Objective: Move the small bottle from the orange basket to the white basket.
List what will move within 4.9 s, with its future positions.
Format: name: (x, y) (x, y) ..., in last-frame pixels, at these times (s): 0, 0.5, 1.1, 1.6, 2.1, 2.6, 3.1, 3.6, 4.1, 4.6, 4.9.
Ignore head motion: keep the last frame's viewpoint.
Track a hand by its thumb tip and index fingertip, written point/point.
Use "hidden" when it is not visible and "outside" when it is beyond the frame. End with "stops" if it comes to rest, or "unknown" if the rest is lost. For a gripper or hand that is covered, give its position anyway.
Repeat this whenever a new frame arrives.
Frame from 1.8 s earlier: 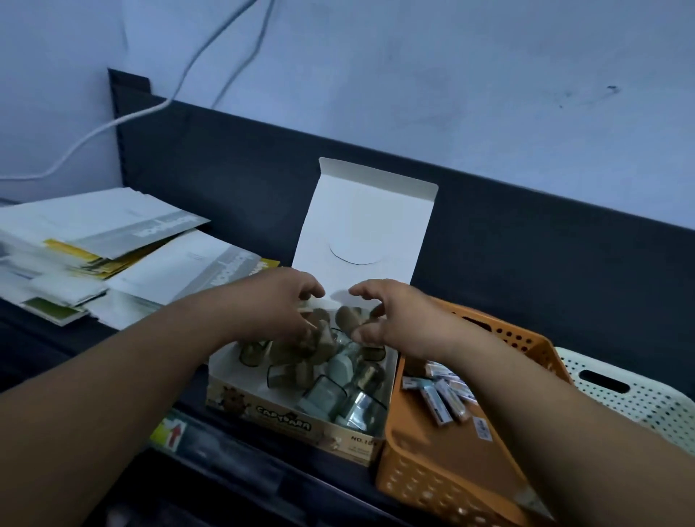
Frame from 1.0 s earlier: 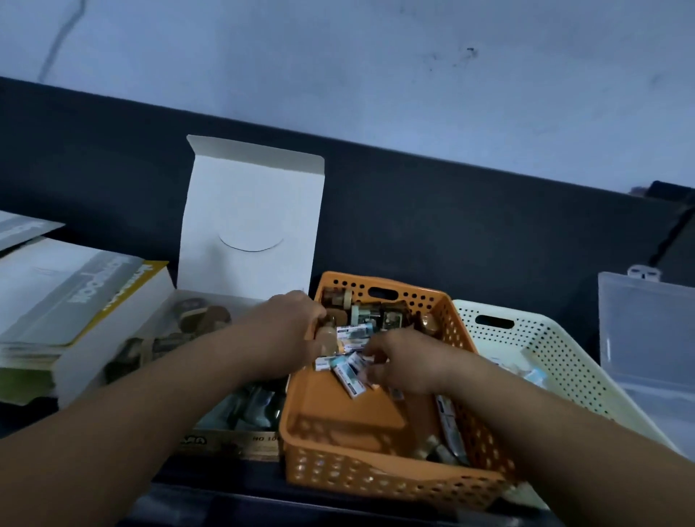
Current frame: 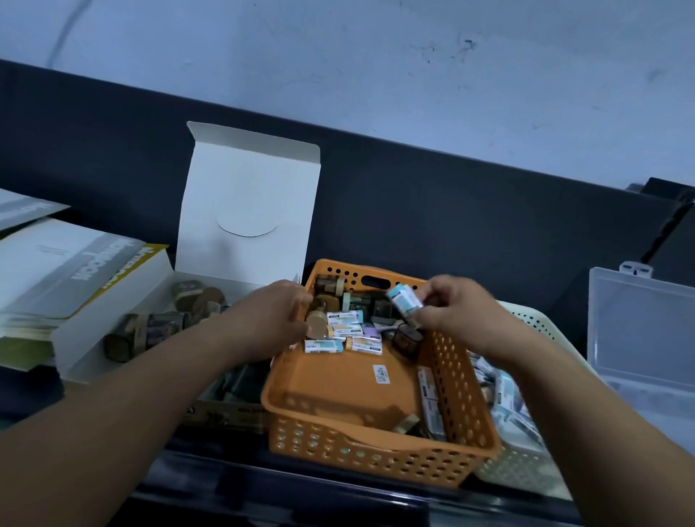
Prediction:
orange and white eraser: (345, 330) (345, 330) (346, 332) (356, 330) (483, 313) hidden hidden hidden hidden hidden hidden
pastel and white eraser: (323, 346) (323, 346) (323, 346) (323, 346) (323, 346) (323, 346) (326, 350) (353, 324) (488, 335) hidden hidden
small brown-capped bottle: (316, 324) (316, 324) (316, 324) (316, 324) (316, 324) (316, 324) (316, 324) (316, 324) (316, 324) (316, 324) (297, 305)
small dark brown bottle: (406, 340) (406, 340) (406, 340) (406, 340) (406, 340) (406, 340) (406, 340) (406, 340) (406, 340) (406, 340) (391, 335)
left hand: (315, 323)/(320, 298) (313, 321)/(323, 320) (318, 313)/(315, 297) (317, 316)/(312, 307) (316, 321)/(321, 289) (314, 320)/(318, 288) (315, 318)/(318, 303) (317, 321)/(319, 289) (314, 323)/(320, 294) (351, 319)/(363, 282) (339, 346)/(349, 349)
right hand: (410, 317)/(414, 309) (459, 317)/(460, 300) (345, 355)/(340, 315) (355, 338)/(352, 328) (475, 319)/(483, 329) (339, 340)/(340, 329) (330, 366)/(332, 341) (354, 338)/(354, 328) (494, 339)/(501, 327) (395, 327)/(391, 306) (392, 341)/(391, 333)

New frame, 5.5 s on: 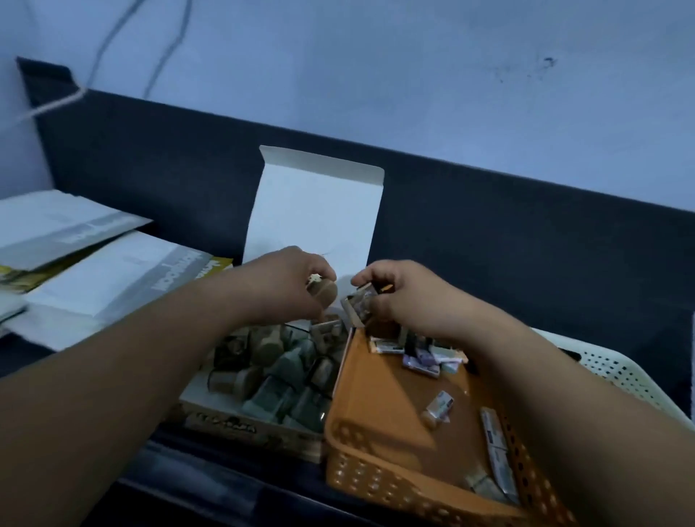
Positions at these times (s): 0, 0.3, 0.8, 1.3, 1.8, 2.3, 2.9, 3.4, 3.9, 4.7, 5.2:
small brown-capped bottle: (321, 290) (271, 310) hidden hidden hidden hidden hidden hidden hidden hidden hidden
small dark brown bottle: (361, 305) (303, 308) hidden hidden hidden hidden hidden hidden hidden hidden hidden
small green-capped bottle: (412, 331) (412, 331) (412, 331) (422, 327) (420, 322) (307, 278) hidden hidden hidden hidden hidden
small green-capped bottle: (443, 339) (443, 339) (443, 339) (444, 324) (447, 317) (339, 284) hidden hidden hidden hidden hidden
small brown bottle: (385, 309) (385, 309) (385, 309) hidden hidden hidden hidden hidden hidden (316, 287) (255, 338)
small brown bottle: (477, 349) (477, 349) (477, 349) (477, 349) (477, 349) (477, 349) (477, 349) (477, 349) (473, 343) (344, 291) (287, 328)
left hand: (329, 311)/(340, 279) (271, 325)/(283, 284) (355, 305)/(360, 275) (416, 332)/(418, 330) (418, 331)/(422, 317) (320, 276)/(318, 260) (299, 290)/(301, 265) (410, 315)/(410, 310) (395, 315)/(407, 301) (319, 279)/(330, 263) (261, 354)/(273, 335)
right hand: (364, 298)/(349, 280) (308, 299)/(303, 276) (430, 296)/(423, 281) (442, 338)/(434, 321) (445, 333)/(439, 316) (340, 292)/(336, 271) (374, 287)/(364, 276) (463, 330)/(457, 310) (470, 347)/(467, 337) (345, 280)/(351, 284) (291, 319)/(300, 321)

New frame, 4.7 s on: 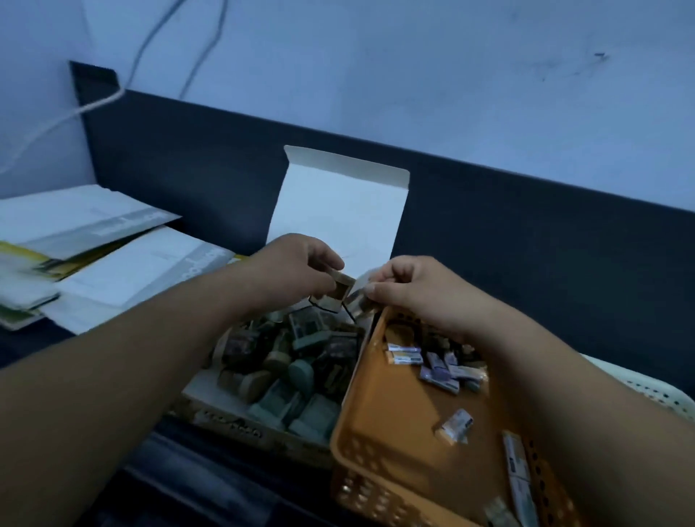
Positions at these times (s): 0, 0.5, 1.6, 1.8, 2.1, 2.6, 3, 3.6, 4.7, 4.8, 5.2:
orange and white eraser: (454, 427) (454, 427) (454, 427) (446, 435) (439, 443) (481, 356) hidden hidden hidden hidden hidden
purple and white eraser: (439, 379) (439, 379) (439, 379) (439, 379) (439, 379) (439, 379) (439, 379) (429, 373) (600, 370) (602, 377) hidden
small brown bottle: (331, 291) (267, 340) hidden hidden hidden hidden hidden hidden hidden hidden hidden
small brown bottle: (359, 298) (300, 332) hidden hidden hidden hidden hidden hidden hidden hidden hidden
left hand: (335, 283)/(347, 267) (272, 356)/(285, 338) (430, 361)/(437, 355) (409, 345)/(411, 322) (409, 355)/(414, 321) (409, 354)/(415, 336) (423, 361)/(427, 332) (406, 363)/(410, 308) (411, 370)/(413, 330) (409, 370)/(412, 332) (406, 367)/(403, 317)
right hand: (362, 286)/(368, 290) (305, 323)/(314, 325) (453, 421)/(448, 379) (466, 457)/(437, 393) (455, 457)/(421, 403) (483, 375)/(501, 365) (580, 399)/(601, 399) (423, 383)/(418, 356) (596, 378)/(581, 362) (595, 382)/(580, 363) (470, 363)/(457, 337)

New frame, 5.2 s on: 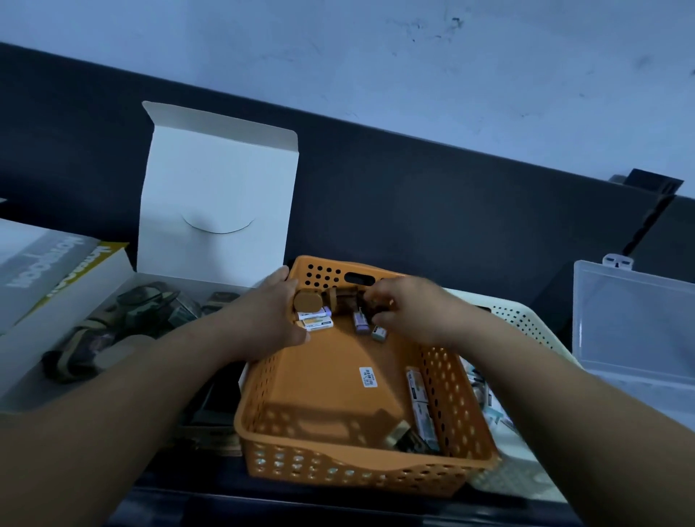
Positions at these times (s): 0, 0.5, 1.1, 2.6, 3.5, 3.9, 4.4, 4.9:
pair of pastel erasers: (369, 326) (348, 319) (348, 345) hidden hidden hidden hidden hidden
small amber bottle: (343, 299) (343, 299) (343, 299) hidden (170, 284) hidden hidden hidden
small amber bottle: (373, 303) (373, 303) hidden (365, 319) (239, 271) hidden hidden hidden
left hand: (315, 331)/(309, 284) (315, 329)/(304, 277) (314, 332)/(302, 273) (352, 315)/(354, 311) (180, 252)/(186, 244) (164, 272)/(170, 258) (291, 309)/(294, 297) (294, 313)/(291, 287)
right hand: (373, 315)/(361, 294) (362, 344)/(330, 324) (364, 359)/(352, 349) (367, 331)/(363, 310) (213, 277)/(214, 259) (228, 266)/(218, 246) (308, 305)/(300, 292) (309, 306)/(305, 291)

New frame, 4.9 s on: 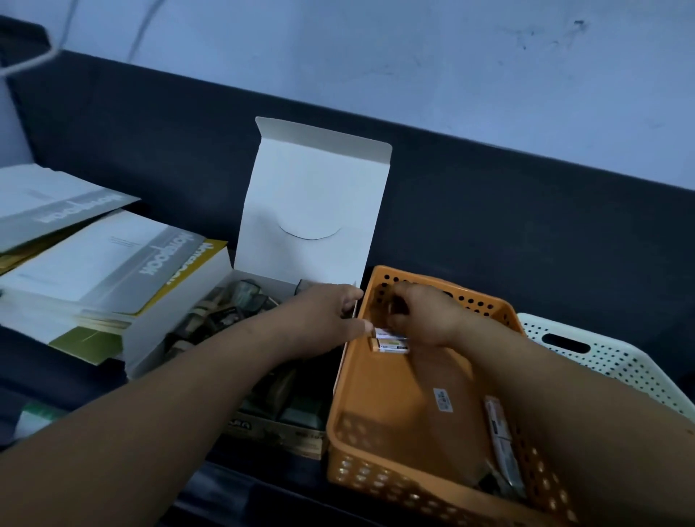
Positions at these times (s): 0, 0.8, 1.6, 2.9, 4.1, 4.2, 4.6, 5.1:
small bottle with round brown cap: (391, 308) (334, 311) (334, 311) hidden hidden hidden hidden hidden
small beige-capped bottle: (492, 478) (492, 478) (471, 456) hidden hidden hidden hidden hidden
purple and white eraser: (390, 335) (390, 335) (390, 335) hidden (574, 322) (592, 338) hidden hidden
orange and white eraser: (390, 347) (390, 347) (390, 347) (390, 347) (572, 339) hidden hidden hidden
teal and orange erasers: (503, 443) (503, 443) (503, 443) (503, 443) (503, 443) (503, 443) (506, 461) (509, 410)
left hand: (379, 326)/(374, 299) (337, 286)/(337, 252) (439, 465)/(446, 444) (429, 326)/(429, 299) (599, 360)/(561, 317) (579, 381)/(545, 347) (521, 485)/(518, 407) (522, 433)/(520, 400)
right hand: (386, 319)/(383, 303) (372, 290)/(364, 269) (479, 481)/(449, 449) (451, 352)/(438, 327) (589, 326)/(588, 325) (611, 339)/(604, 331) (572, 358)/(566, 337) (552, 404)/(533, 351)

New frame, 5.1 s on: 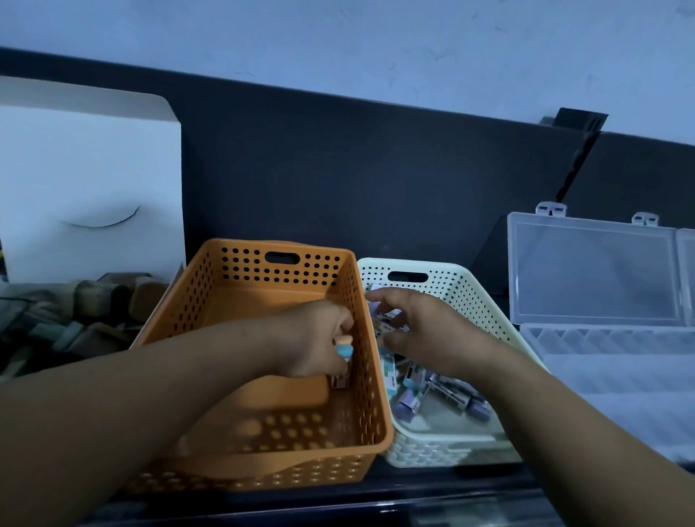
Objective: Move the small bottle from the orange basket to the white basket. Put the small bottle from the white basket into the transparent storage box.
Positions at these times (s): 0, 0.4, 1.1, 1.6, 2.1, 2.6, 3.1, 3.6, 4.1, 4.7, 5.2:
teal and orange erasers: (342, 353) (343, 330) hidden hidden hidden hidden hidden hidden hidden hidden hidden
purple and white eraser: hidden hidden hidden hidden (498, 348) (571, 347) (627, 324) (620, 326) (576, 337) (570, 345) (570, 345)
teal and white eraser: hidden hidden hidden hidden hidden hidden (646, 326) (607, 333) (571, 341) (564, 337) (573, 346)
left hand: (352, 372)/(356, 340) (344, 339)/(354, 322) (447, 325)/(441, 285) (454, 370)/(457, 357) (444, 384)/(440, 354) (459, 367)/(452, 355) (592, 314)/(591, 301) (562, 311)/(570, 307) (538, 322)/(549, 320) (535, 325)/(538, 303) (452, 312)/(431, 286)
right hand: (380, 336)/(360, 292) (380, 333)/(361, 290) (476, 323)/(461, 292) (461, 383)/(454, 369) (516, 340)/(507, 343) (570, 336)/(577, 326) (622, 311)/(623, 306) (611, 308)/(624, 315) (565, 322)/(579, 327) (563, 327)/(577, 323) (503, 313)/(480, 290)

